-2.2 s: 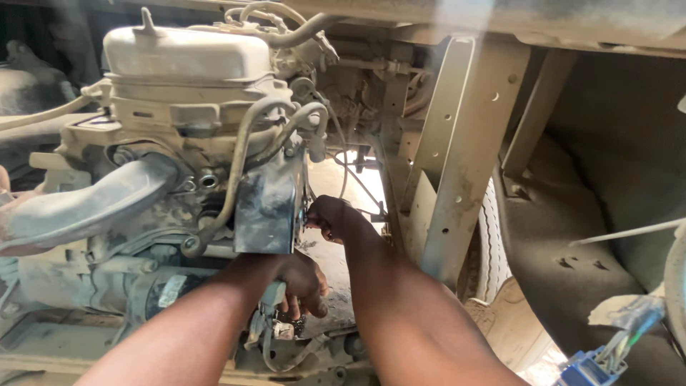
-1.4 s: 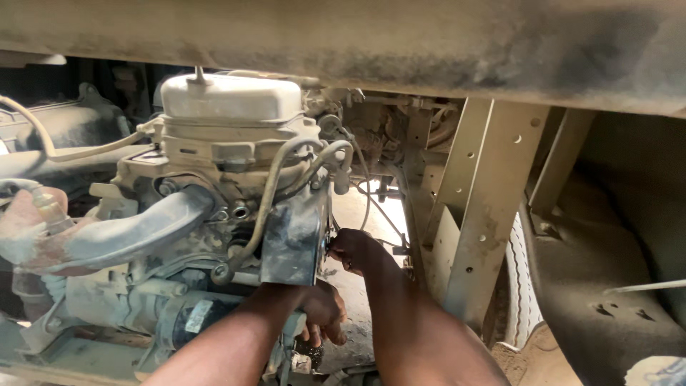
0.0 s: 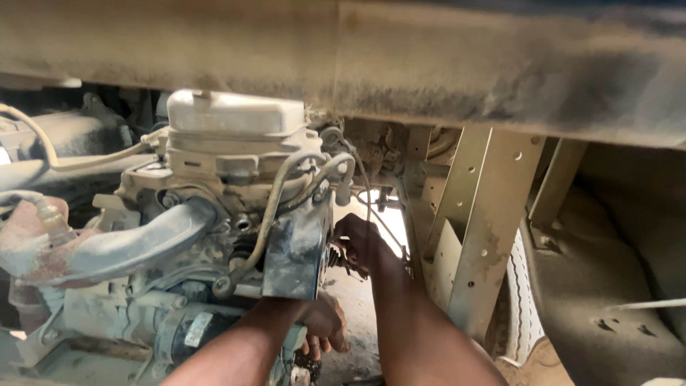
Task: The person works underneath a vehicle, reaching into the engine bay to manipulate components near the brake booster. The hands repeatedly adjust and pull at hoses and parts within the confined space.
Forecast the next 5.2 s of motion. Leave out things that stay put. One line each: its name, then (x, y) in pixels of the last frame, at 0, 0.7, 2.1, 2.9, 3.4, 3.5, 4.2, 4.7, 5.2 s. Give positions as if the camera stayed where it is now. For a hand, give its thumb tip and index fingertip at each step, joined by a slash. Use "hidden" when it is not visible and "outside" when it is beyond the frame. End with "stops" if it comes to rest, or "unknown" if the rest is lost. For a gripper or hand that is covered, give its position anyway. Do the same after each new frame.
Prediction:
small metal wrench: (337, 246) (337, 247) (330, 251) (334, 257) stops
left hand: (325, 285)/(320, 241) (321, 323)/(327, 246) (320, 253)/(317, 235) (322, 251)/(320, 236) (324, 253)/(322, 235) (331, 263)/(326, 240) (334, 305)/(330, 262) (338, 276)/(332, 259) (333, 268)/(326, 252)
right hand: (342, 227)/(341, 237) (343, 249)/(338, 235) (332, 235)/(330, 242) (328, 244)/(334, 254) (329, 239)/(330, 250) (326, 242)/(332, 253) (334, 234)/(330, 239) (331, 250)/(327, 239) (333, 237)/(335, 249)

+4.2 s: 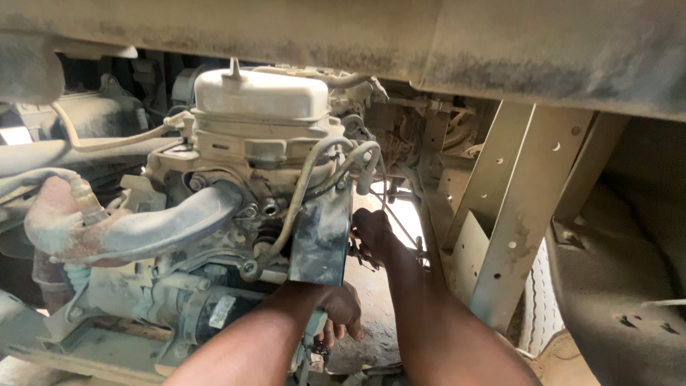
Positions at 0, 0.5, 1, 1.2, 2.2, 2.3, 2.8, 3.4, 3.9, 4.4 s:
left hand: (356, 291)/(351, 249) (356, 263)/(349, 246) (350, 254)/(342, 239) (351, 248)/(346, 236) (343, 238)/(344, 230) (342, 236)/(344, 229) (347, 229)/(351, 219) (351, 249)/(347, 227) (357, 252)/(352, 235) (355, 251)/(349, 232)
right hand: (356, 221)/(351, 226) (354, 236)/(350, 226) (355, 224)/(356, 236) (354, 229)/(353, 228) (358, 226)/(354, 230) (356, 223)/(354, 232) (357, 223)/(352, 232) (358, 220)/(351, 230) (364, 227)/(361, 232) (362, 262)/(360, 259)

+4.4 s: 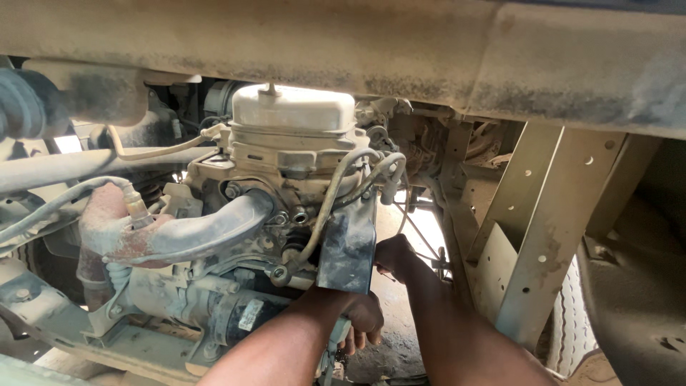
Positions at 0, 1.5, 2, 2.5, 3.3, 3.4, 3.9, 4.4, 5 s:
left hand: (376, 257)/(370, 238) (376, 270)/(371, 234) (376, 282)/(374, 230) (377, 308)/(368, 280) (375, 240)/(369, 223) (373, 237)/(367, 220) (363, 223)/(347, 219) (371, 234)/(369, 219) (371, 236)/(369, 226)
right hand: (383, 268)/(380, 265) (355, 262)/(349, 261) (357, 262)/(364, 276) (375, 214)/(367, 226) (367, 242)/(367, 244) (366, 245)/(364, 243) (359, 239)/(350, 234) (356, 260)/(351, 271) (345, 261)/(340, 274)

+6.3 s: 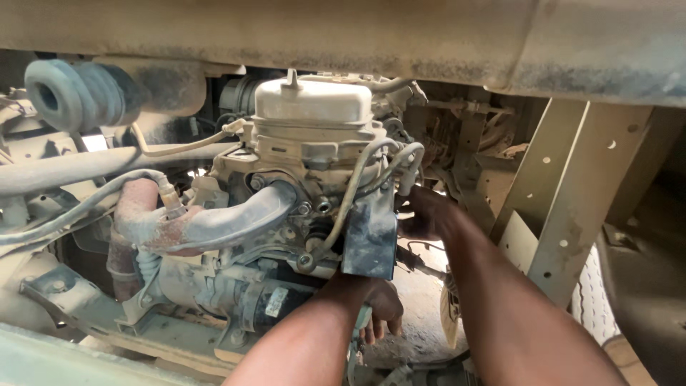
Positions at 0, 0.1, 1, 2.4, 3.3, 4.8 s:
left hand: (390, 256)/(391, 210) (385, 221)/(387, 197) (387, 223)/(385, 214) (362, 227)/(350, 212) (391, 230)/(390, 221) (392, 257)/(388, 221)
right hand: (401, 203)/(395, 209) (403, 203)/(392, 205) (374, 229)/(366, 235) (353, 244)/(350, 255) (349, 242)/(346, 252) (385, 234)/(390, 242)

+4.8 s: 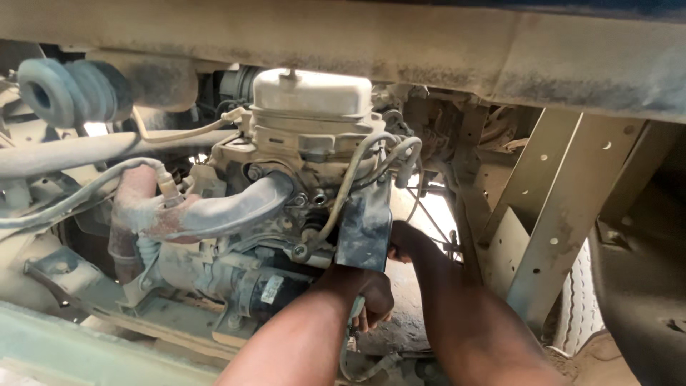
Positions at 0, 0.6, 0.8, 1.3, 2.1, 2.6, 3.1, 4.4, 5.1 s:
left hand: (380, 253)/(378, 218) (380, 252)/(379, 215) (379, 250)/(378, 213) (380, 261)/(379, 221) (387, 279)/(380, 249) (383, 258)/(378, 225) (381, 255)/(379, 221) (379, 250)/(377, 220) (384, 241)/(383, 212)
right hand: (374, 230)/(379, 238) (366, 248)/(370, 267) (371, 249)/(371, 268) (363, 262)/(377, 280) (376, 215)/(380, 220) (389, 208)/(378, 216) (374, 238)/(366, 250) (371, 251)/(376, 260) (392, 214)/(393, 220)

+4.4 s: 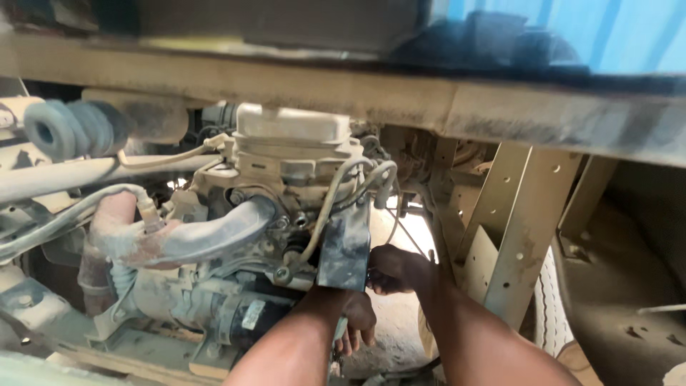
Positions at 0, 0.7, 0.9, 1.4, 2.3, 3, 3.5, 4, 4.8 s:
left hand: (364, 266)/(361, 236) (368, 256)/(367, 228) (369, 248)/(366, 222) (367, 262)/(361, 232) (351, 227)/(347, 218) (364, 226)/(364, 209) (359, 242)/(359, 223) (362, 249)/(361, 220) (357, 243)/(359, 232)
right hand: (356, 266)/(361, 274) (376, 230)/(377, 236) (374, 230)/(368, 238) (360, 236)/(361, 239) (351, 250)/(348, 258) (348, 255)/(341, 265) (376, 238)/(372, 240) (374, 225)/(372, 230) (362, 263)/(363, 272)

